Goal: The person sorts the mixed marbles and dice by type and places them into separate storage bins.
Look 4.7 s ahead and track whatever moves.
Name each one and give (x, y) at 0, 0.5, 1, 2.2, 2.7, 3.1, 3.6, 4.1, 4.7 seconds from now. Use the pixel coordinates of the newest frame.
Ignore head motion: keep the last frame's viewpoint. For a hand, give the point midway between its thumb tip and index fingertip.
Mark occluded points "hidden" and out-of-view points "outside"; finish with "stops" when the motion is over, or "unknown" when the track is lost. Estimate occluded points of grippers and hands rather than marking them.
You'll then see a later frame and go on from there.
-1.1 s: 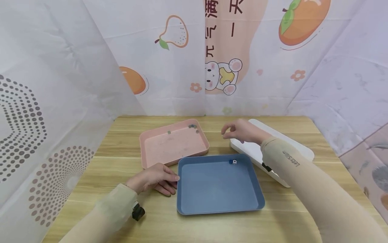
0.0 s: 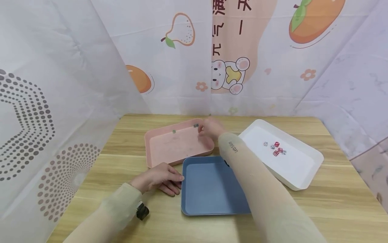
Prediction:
left hand: (182, 183) (182, 183) (182, 183) (188, 163) (217, 163) (228, 162) (233, 165) (236, 168) (240, 171)
right hand: (197, 135) (200, 139) (201, 135) (262, 161) (262, 176) stops

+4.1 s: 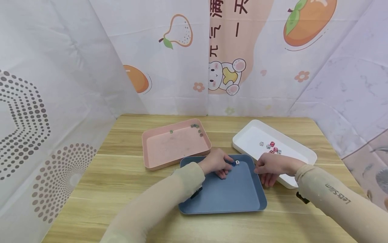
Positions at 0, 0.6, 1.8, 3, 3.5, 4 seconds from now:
blue glass marble: (233, 163) hidden hidden hidden hidden (189, 128)
left hand: (232, 168) (237, 170) (215, 152) (181, 134) (178, 136) (178, 132)

